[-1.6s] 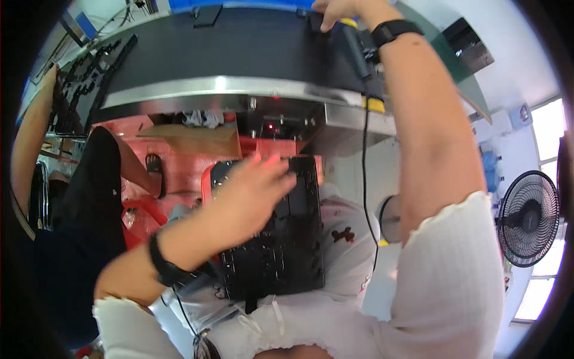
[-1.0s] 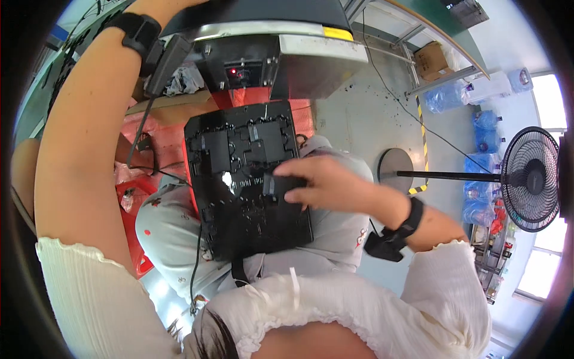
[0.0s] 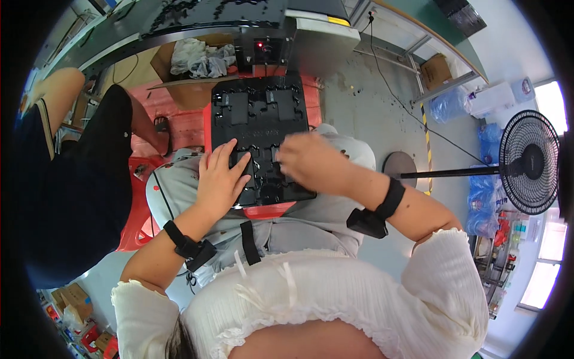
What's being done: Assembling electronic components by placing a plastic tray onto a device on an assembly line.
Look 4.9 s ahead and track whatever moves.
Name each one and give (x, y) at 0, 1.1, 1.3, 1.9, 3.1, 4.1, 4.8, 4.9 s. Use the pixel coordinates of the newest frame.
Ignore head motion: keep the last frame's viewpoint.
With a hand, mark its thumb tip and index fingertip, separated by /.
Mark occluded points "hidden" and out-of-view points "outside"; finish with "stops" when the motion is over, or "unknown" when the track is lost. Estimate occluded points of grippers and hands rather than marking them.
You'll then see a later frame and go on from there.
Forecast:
black molded plastic tray: (220, 13) (256, 140) (260, 140) (261, 146) (263, 139) stops
small black electronic component: (126, 11) (126, 11) (126, 11) (126, 11) (284, 98) (288, 102) stops
small black electronic component: (86, 38) (86, 38) (86, 38) (86, 38) (247, 16) (241, 103) stops
small black electronic component: hidden (87, 30) (87, 30) (87, 30) (87, 30) outside (290, 163) (285, 174)
small black electronic component: hidden hidden hidden hidden outside outside (247, 28) (264, 38)
left hand: (243, 177)/(244, 152) (219, 147)/(209, 140) (226, 142)/(226, 139) (221, 158)/(221, 159) (252, 39)/outside outside (256, 14)/outside (251, 64)/(264, 25)
right hand: (288, 173)/(283, 159) (279, 177)/(287, 145) (276, 170)/(292, 135) (286, 180)/(295, 148) (284, 115)/(281, 96) outside (292, 168)/(288, 159) (289, 171)/(287, 156)

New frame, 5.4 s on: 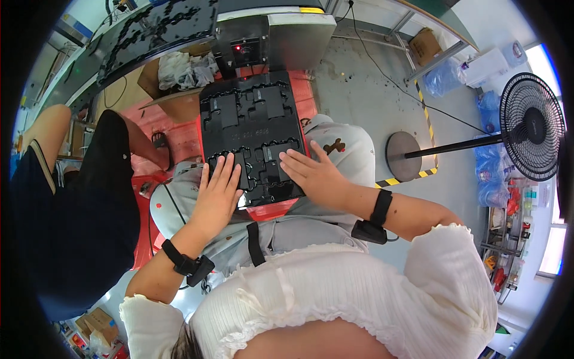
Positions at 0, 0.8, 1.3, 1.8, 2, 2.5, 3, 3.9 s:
black molded plastic tray: (157, 36) (235, 103) (255, 145) stops
small black electronic component: hidden outside outside outside outside outside outside (272, 99)
small black electronic component: hidden (146, 2) (146, 2) (146, 2) (146, 2) (146, 2) outside (225, 115)
left hand: (239, 192)/(239, 169) (195, 133)/(197, 120) (218, 150)/(215, 135) (219, 149)/(221, 144) (219, 150)/(222, 144) outside outside (231, 134)/(231, 113)
right hand: (300, 183)/(286, 167) (226, 230)/(205, 202) (287, 140)/(305, 127) (291, 126)/(291, 123) (289, 131)/(296, 128) outside outside (262, 122)/(283, 117)

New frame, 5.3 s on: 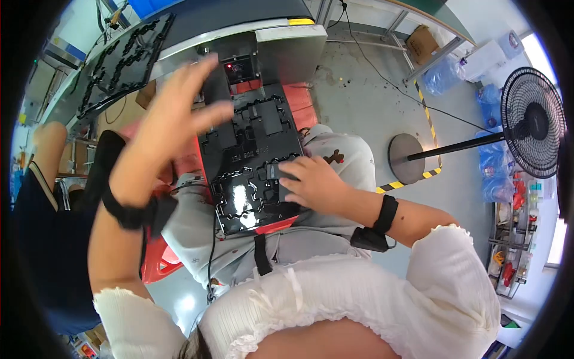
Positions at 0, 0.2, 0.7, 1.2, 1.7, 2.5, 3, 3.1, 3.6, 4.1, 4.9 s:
black molded plastic tray: (126, 65) (126, 65) (126, 65) (215, 65) (255, 166) (255, 161) stops
small black electronic component: (284, 180) (281, 178) (278, 195) (278, 195) hidden hidden hidden hidden hidden hidden hidden
small black electronic component: (215, 85) (234, 197) (239, 194) (240, 194) hidden hidden hidden hidden hidden hidden hidden
small black electronic component: hidden hidden (88, 71) (88, 71) (88, 71) (88, 71) outside outside (260, 111) (265, 113) (265, 112)
small black electronic component: hidden hidden hidden (56, 105) (56, 105) (56, 105) (164, 12) (173, 5) (191, 11) (218, 121) (213, 128)
left hand: (220, 99)/(209, 50) (242, 215)/(232, 179) (253, 209)/(244, 185) (190, 177)/(193, 155) (208, 160)/(204, 156) (184, 143)/(172, 130) (170, 22)/(165, 6) (178, 15)/(176, 1) (197, 21)/(196, 4) (229, 146)/(223, 109) (223, 148)/(220, 120)
right hand: (290, 202)/(281, 181) (299, 201)/(287, 186) (290, 178)/(274, 174) (235, 143)/(207, 118) (266, 191)/(258, 160) (259, 171)/(249, 150) outside outside (268, 129)/(258, 103) (260, 142)/(259, 117) (291, 144)/(273, 128)

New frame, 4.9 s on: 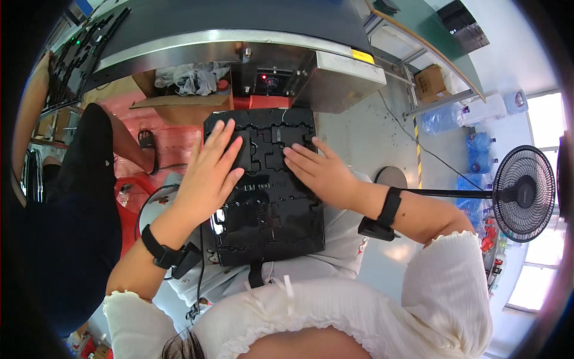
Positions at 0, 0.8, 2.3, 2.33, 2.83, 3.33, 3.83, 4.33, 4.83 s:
black molded plastic tray: (82, 56) (82, 56) (298, 43) (307, 62) (266, 187) (266, 189) (267, 183) stops
small black electronic component: hidden (369, 21) (298, 217) (298, 217) hidden hidden hidden hidden hidden
small black electronic component: hidden hidden (143, 8) (143, 8) (143, 8) (143, 8) (143, 8) outside (293, 148)
small black electronic component: hidden hidden (67, 53) (67, 53) (67, 53) (67, 53) (67, 53) outside (272, 80)
left hand: (237, 171)/(240, 138) (267, 2)/outside (230, 218)/(218, 189) (221, 208)/(207, 178) (203, 192)/(200, 183) (221, 206)/(208, 183) (196, 125)/(192, 104) (255, 0)/outside (259, 102)/(268, 54)
right hand: (307, 178)/(292, 158) (355, 16)/(359, 23) (302, 112)/(299, 92) (288, 133)/(287, 120) (287, 216)/(285, 187) (291, 212)/(287, 183) (328, 70)/(324, 53) outside (286, 147)/(282, 130)

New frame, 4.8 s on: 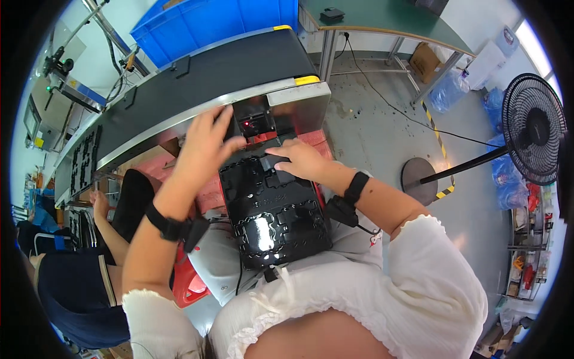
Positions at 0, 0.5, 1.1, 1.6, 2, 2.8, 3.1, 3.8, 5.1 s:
black molded plastic tray: (85, 160) (85, 160) (85, 160) (85, 160) (85, 160) (85, 160) (209, 96) (270, 211) (267, 204)
small black electronic component: (231, 128) (237, 183) hidden hidden hidden (237, 188) (237, 188) hidden hidden
small black electronic component: (181, 67) (181, 67) (257, 34) (285, 127) (297, 217) (298, 218) (298, 218) hidden hidden
small black electronic component: (130, 97) (130, 97) (130, 97) (214, 62) (247, 178) (255, 229) (257, 233) hidden hidden
small black electronic component: hidden hidden hidden hidden hidden hidden (117, 114) (117, 114) (251, 34)
small black electronic component: hidden hidden hidden hidden hidden hidden (77, 158) (77, 158) (170, 75)
left hand: (238, 143)/(230, 108) (255, 196)/(241, 173) (243, 146)/(242, 129) (238, 63)/(230, 50) (254, 198)/(244, 157) (263, 243)/(256, 221) (250, 234)/(244, 220) (234, 206)/(226, 197) (172, 82)/(172, 66)
right hand: (279, 169)/(273, 157) (281, 193)/(285, 181) (273, 48)/(262, 32) (307, 125)/(299, 109) (307, 221)/(288, 206) (267, 177)/(259, 156) (259, 96)/(250, 79) (293, 225)/(293, 198) (268, 44)/(257, 28)

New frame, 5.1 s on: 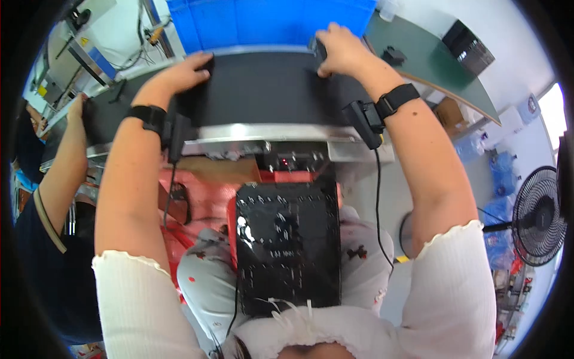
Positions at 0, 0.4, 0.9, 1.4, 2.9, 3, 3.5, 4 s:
small black electronic component: (320, 54) (313, 215) (308, 222) (306, 205) (309, 217) (309, 217) (309, 217) hidden
small black electronic component: (205, 66) (217, 73) (261, 227) (256, 214) (262, 222) stops
small black electronic component: (117, 92) (117, 92) (117, 92) (117, 92) (345, 144) (324, 241) (319, 280) (316, 281)
small black electronic component: hidden (88, 117) (88, 117) (88, 117) (221, 61) (228, 73) (263, 276) (264, 273)
left hand: (205, 75)/(210, 56) (235, 82)/(219, 62) (284, 235)/(275, 204) (269, 220)/(269, 201) (229, 69)/(226, 48) (239, 85)/(227, 61) (271, 298)/(269, 274) (272, 293)/(271, 270)
right hand: (330, 70)/(320, 47) (310, 216)/(306, 194) (315, 230)/(311, 214) (299, 236)/(302, 214) (368, 143)/(356, 109) (344, 228)/(337, 210) (312, 300)/(311, 281) (293, 248)/(292, 229)

